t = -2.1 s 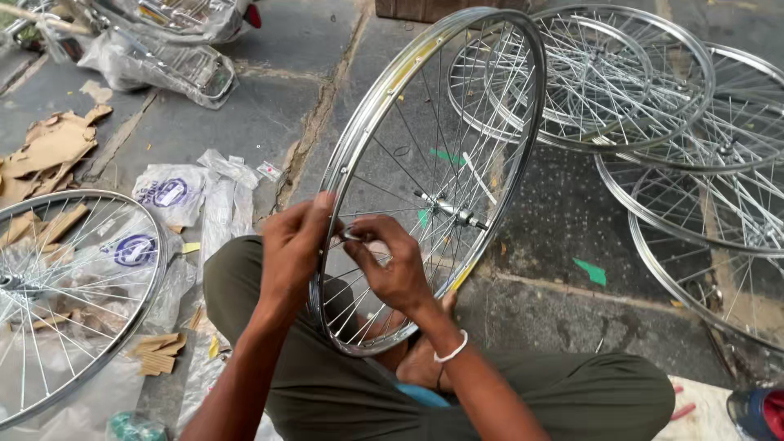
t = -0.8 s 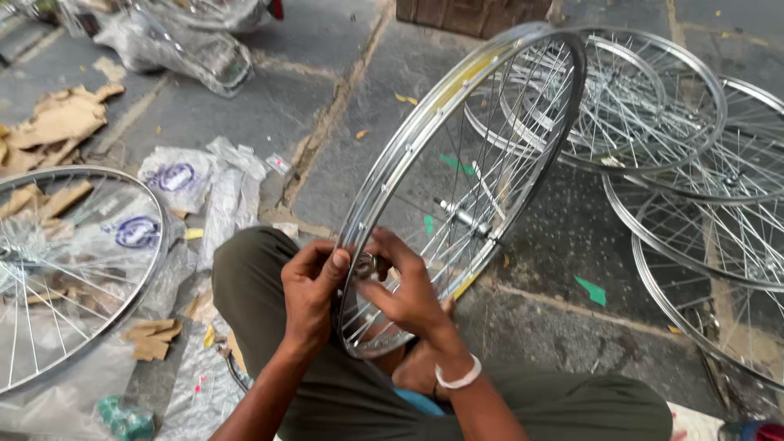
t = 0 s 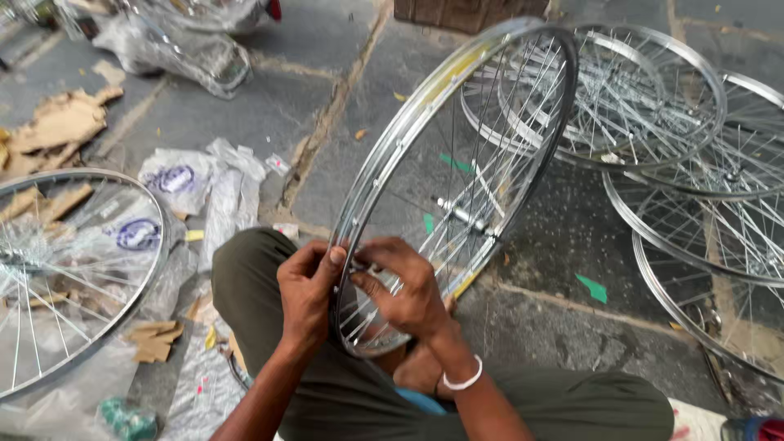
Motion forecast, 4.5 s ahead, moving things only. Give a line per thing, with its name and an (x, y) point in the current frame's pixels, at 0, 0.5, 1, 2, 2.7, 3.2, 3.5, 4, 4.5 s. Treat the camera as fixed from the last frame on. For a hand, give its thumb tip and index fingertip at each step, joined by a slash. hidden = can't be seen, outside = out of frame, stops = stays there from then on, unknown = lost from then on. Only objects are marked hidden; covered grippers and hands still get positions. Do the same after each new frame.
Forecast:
chrome spoked bicycle wheel with yellow streak: (458, 202) (476, 198) (467, 206) (467, 201) (466, 209) (446, 207) (456, 209) (461, 206) (461, 205)
small round metal spoke wrench: (359, 263) (366, 255) (362, 263) (363, 259) (363, 264) (403, 248) (365, 276) stops
left hand: (339, 250)/(345, 252) (342, 242)/(343, 269) (336, 252)/(343, 257) (335, 249)/(343, 250) (341, 257)/(343, 250) (335, 242)/(341, 273) (338, 265)/(344, 271) (341, 265)/(348, 263) (342, 272)/(349, 270)
right hand: (360, 279)/(363, 257) (375, 275)/(374, 239) (360, 278)/(363, 247) (363, 269)/(372, 227) (355, 280)/(358, 246) (389, 266)/(401, 249) (370, 294)/(364, 271) (365, 290)/(378, 243) (370, 283)/(379, 250)

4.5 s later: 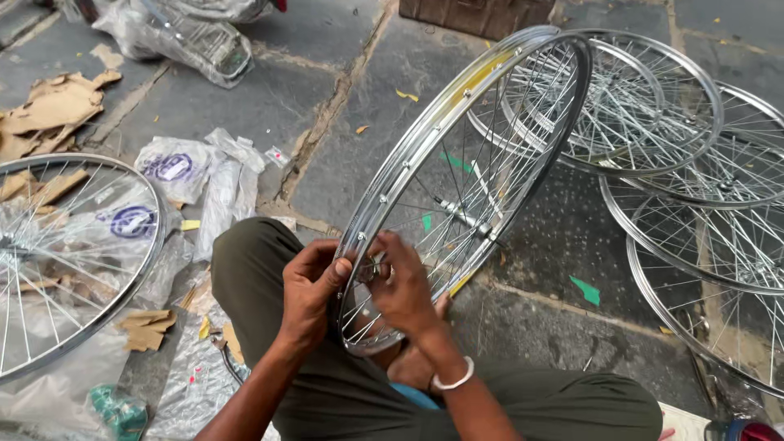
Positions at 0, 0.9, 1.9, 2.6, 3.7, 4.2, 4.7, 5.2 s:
chrome spoked bicycle wheel with yellow streak: (464, 205) (468, 209) (469, 203) (472, 211) (445, 211) (456, 212) (462, 201) (468, 202)
small round metal spoke wrench: (369, 268) (375, 275) (365, 254) (367, 256) (367, 249) (361, 274) (364, 265) (369, 263)
left hand: (344, 267)/(350, 265) (349, 268)/(353, 268) (340, 250)/(345, 254) (346, 244)/(350, 242) (335, 204)/(347, 232) (336, 259)/(329, 288) (336, 259)/(345, 256) (342, 262)/(351, 260)
right hand: (371, 279)/(380, 247) (366, 281)/(375, 248) (365, 263)/(372, 237) (362, 257)/(369, 237) (372, 251)/(382, 237) (369, 276)/(364, 254) (364, 279)/(374, 243) (371, 281)/(374, 261)

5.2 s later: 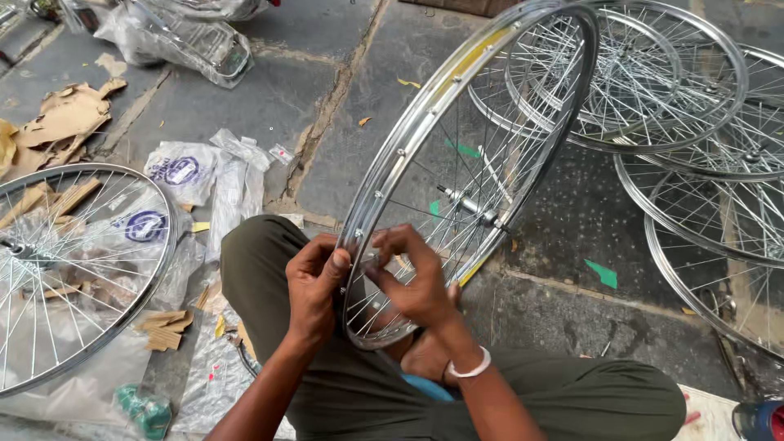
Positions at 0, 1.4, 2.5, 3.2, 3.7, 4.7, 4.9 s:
small round metal spoke wrench: (370, 257) (389, 252) (362, 262) (369, 259) (365, 257) (366, 273) (367, 274)
left hand: (341, 258)/(352, 256) (340, 219)/(349, 247) (338, 261)/(344, 256) (344, 267)/(346, 257) (343, 257)/(346, 249) (339, 258)/(347, 262) (344, 264)/(352, 263)
right hand: (373, 275)/(374, 256) (378, 264)/(390, 249) (359, 285)/(365, 256) (366, 278)/(368, 255) (361, 287)/(363, 251) (367, 292)/(361, 251) (370, 282)/(376, 245)

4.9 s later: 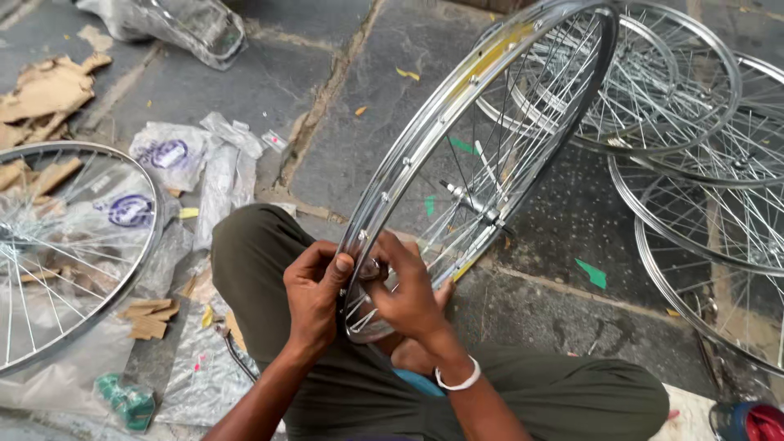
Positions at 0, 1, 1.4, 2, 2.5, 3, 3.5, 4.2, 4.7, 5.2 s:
small round metal spoke wrench: (369, 267) (374, 259) (397, 231) (378, 234) (378, 236) (381, 230) (382, 227) (366, 254) stops
left hand: (346, 256)/(353, 256) (350, 252)/(355, 250) (339, 224)/(346, 240) (354, 223)/(356, 223) (354, 226)/(357, 227) (354, 228)/(356, 229) (358, 221)/(357, 218) (341, 246)/(345, 267) (339, 252)/(348, 253) (340, 251)/(347, 242)
right hand: (372, 276)/(379, 239) (369, 282)/(369, 248) (388, 248)/(403, 224) (377, 254)/(375, 226) (368, 247)/(379, 212) (372, 243)/(380, 229) (368, 252)/(370, 216) (374, 279)/(371, 247) (371, 268)/(379, 241) (370, 278)/(370, 255)

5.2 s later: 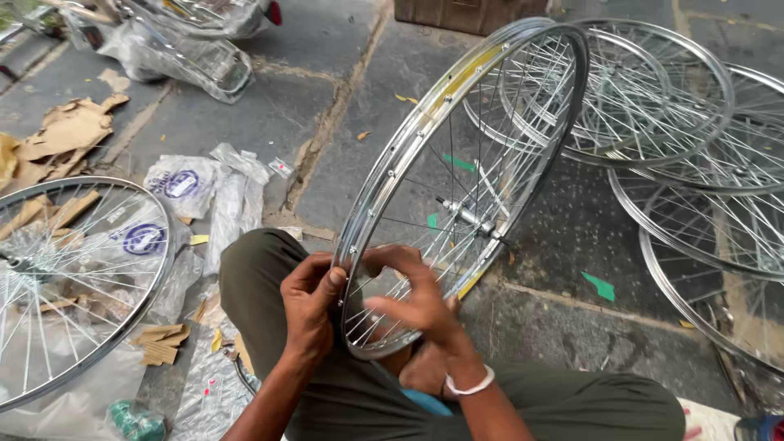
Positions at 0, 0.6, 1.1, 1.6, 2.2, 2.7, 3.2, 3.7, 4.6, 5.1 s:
left hand: (337, 267)/(344, 259) (340, 265)/(349, 263) (324, 236)/(330, 266) (334, 261)/(338, 278) (338, 260)/(345, 259) (343, 259)/(346, 256) (340, 254)/(339, 249) (342, 256)/(350, 277) (348, 265)/(356, 265) (348, 271)/(355, 270)
right hand: (367, 293)/(366, 270) (366, 288)/(362, 270) (371, 277)/(376, 261) (371, 291)/(367, 262) (363, 288)/(361, 265) (367, 284)/(371, 242) (358, 289)/(361, 258) (381, 284)/(383, 251) (370, 291)/(370, 256) (373, 285)/(381, 262)

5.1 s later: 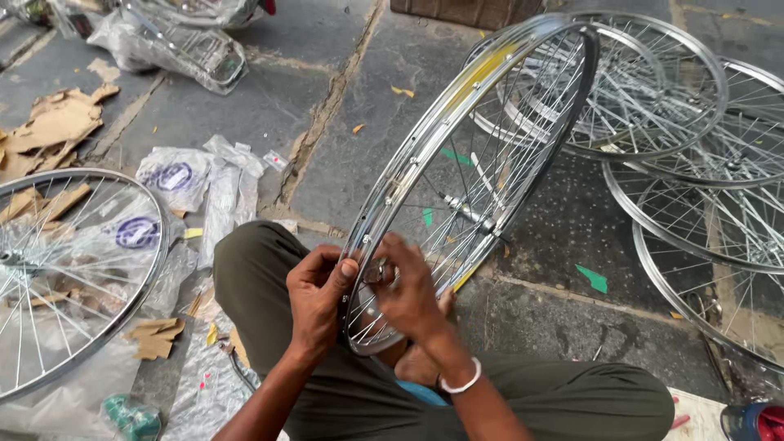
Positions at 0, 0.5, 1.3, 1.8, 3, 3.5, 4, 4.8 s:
small round metal spoke wrench: (377, 272) (372, 272) (375, 223) (372, 231) (376, 228) (378, 235) (370, 251) (374, 247)
left hand: (349, 267)/(355, 265) (351, 267)/(354, 269) (348, 212)/(356, 224) (349, 214)/(356, 219) (354, 220)/(357, 219) (352, 183)/(356, 204) (347, 235)/(349, 248) (351, 236)/(359, 237)
right hand: (374, 281)/(382, 257) (373, 288)/(376, 262) (384, 247)/(386, 209) (371, 243)/(376, 213) (371, 246)/(379, 219) (381, 235)/(388, 215) (377, 268)/(372, 244) (369, 268)/(373, 234)

